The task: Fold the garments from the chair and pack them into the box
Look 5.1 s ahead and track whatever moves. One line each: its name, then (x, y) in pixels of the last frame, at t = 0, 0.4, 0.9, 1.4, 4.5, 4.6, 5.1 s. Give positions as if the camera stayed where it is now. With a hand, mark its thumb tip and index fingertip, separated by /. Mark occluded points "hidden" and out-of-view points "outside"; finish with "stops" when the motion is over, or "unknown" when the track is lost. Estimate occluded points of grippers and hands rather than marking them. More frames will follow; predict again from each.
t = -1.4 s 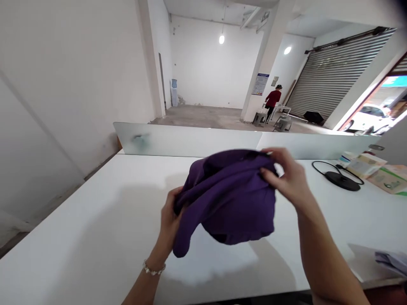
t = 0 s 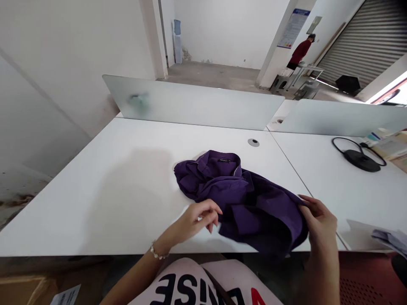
purple button-up shirt: (235, 199) (234, 199) (234, 198) (232, 207) (229, 121) (215, 134) (197, 131)
left hand: (218, 215)/(222, 214) (194, 168)/(196, 168) (205, 168)/(201, 169) (198, 172)/(195, 171) unknown
right hand: (297, 204)/(299, 198) (269, 180)/(266, 177) (235, 170)/(236, 168) (226, 199)/(229, 187) unknown

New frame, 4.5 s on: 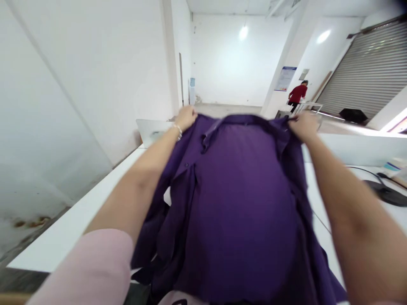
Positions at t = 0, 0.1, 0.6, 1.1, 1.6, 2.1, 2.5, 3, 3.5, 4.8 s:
purple button-up shirt: (238, 212) (234, 226) (223, 229) (221, 221) (228, 226) (240, 225) (241, 225) (244, 227) (245, 213) (240, 214)
left hand: (196, 116)/(193, 115) (201, 142)/(198, 138) (211, 182)/(212, 177) (210, 178)/(211, 173) (238, 174)/(236, 170) (250, 171)/(245, 169) (245, 174)/(244, 168) (256, 175)/(249, 165) (240, 156)/(238, 156) (235, 162)/(231, 160)
right hand: (286, 125)/(282, 129) (271, 142)/(271, 143) (235, 199)/(233, 190) (235, 195)/(234, 188) (282, 254)/(287, 236) (290, 242)/(288, 228) (330, 242)/(327, 239) (362, 265)/(370, 282) (282, 289)/(288, 296) (293, 290)/(292, 264)

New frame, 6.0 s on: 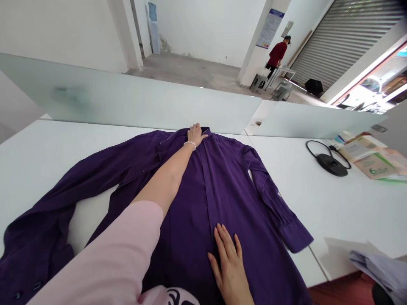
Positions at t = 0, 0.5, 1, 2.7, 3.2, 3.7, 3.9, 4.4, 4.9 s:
purple button-up shirt: (203, 197) (193, 202) (183, 210) (204, 205) (208, 207) (210, 208) (209, 209) (207, 218) (204, 216)
left hand: (209, 136)/(203, 128) (172, 144)/(173, 137) (162, 153)/(166, 145) (181, 117)/(180, 114) (195, 142)/(197, 139) (198, 149)/(199, 143) (197, 151)/(199, 143) (174, 182)/(180, 170) (172, 187)/(173, 171)
right hand: (212, 251)/(215, 228) (212, 248)/(212, 226) (122, 294)/(120, 285) outside outside outside outside outside outside

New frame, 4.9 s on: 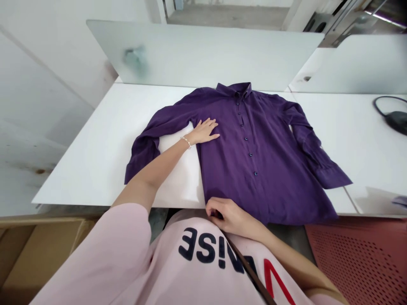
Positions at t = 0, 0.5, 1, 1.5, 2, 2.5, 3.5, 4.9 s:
purple button-up shirt: (250, 151) (250, 151) (250, 151) (250, 152) (248, 152) (248, 153) (245, 156) (235, 158)
right hand: (214, 216)/(209, 218) (200, 201)/(200, 198) (208, 185)/(213, 184) (195, 184)/(195, 184) (201, 203)/(201, 201) (247, 196)/(251, 203) (254, 199)/(260, 186) outside

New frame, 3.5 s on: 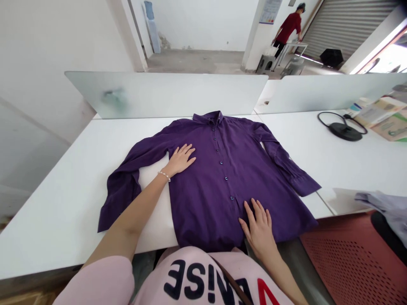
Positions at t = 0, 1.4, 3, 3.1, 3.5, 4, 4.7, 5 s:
purple button-up shirt: (226, 175) (220, 176) (219, 169) (219, 170) (219, 171) (220, 172) (214, 174) (215, 179)
left hand: (194, 158)/(195, 150) (235, 207)/(243, 196) (193, 133)/(202, 126) (185, 130)/(190, 124) (178, 130)/(180, 127) (155, 140)/(153, 136) (118, 180)/(123, 174) (201, 213)/(203, 210)
right hand: (241, 218)/(244, 203) (368, 148)/(381, 146) (257, 119)/(255, 118) (257, 119)/(255, 118) (238, 122)/(240, 115) (226, 131)/(226, 126) (202, 136)/(199, 127) (181, 163)/(180, 164)

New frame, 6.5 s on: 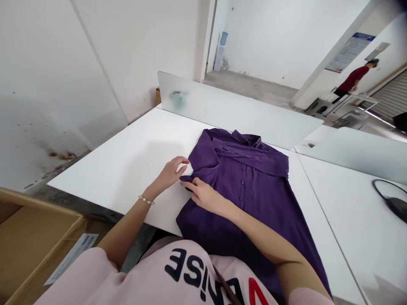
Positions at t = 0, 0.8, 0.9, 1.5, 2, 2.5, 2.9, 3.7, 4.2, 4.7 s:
purple button-up shirt: (242, 199) (241, 204) (241, 203) (243, 196) (242, 194) (239, 198) (238, 193) (240, 191) (249, 178) (238, 204)
left hand: (187, 165)/(190, 164) (197, 170)/(201, 166) (201, 170)/(204, 165) (215, 139)/(219, 142) (233, 150)/(233, 144) (225, 147)/(225, 144) (217, 143)/(214, 131) (220, 126)/(223, 123) (216, 128)/(219, 124) (191, 189)/(205, 185)
right hand: (193, 193)/(181, 185) (222, 183)/(216, 173) (241, 174)/(231, 172) (305, 133)/(296, 124) (300, 147)/(294, 141) (279, 165)/(278, 161) (272, 161)/(277, 153) (283, 148)/(289, 146) (305, 156)/(313, 156) (277, 221)/(279, 205)

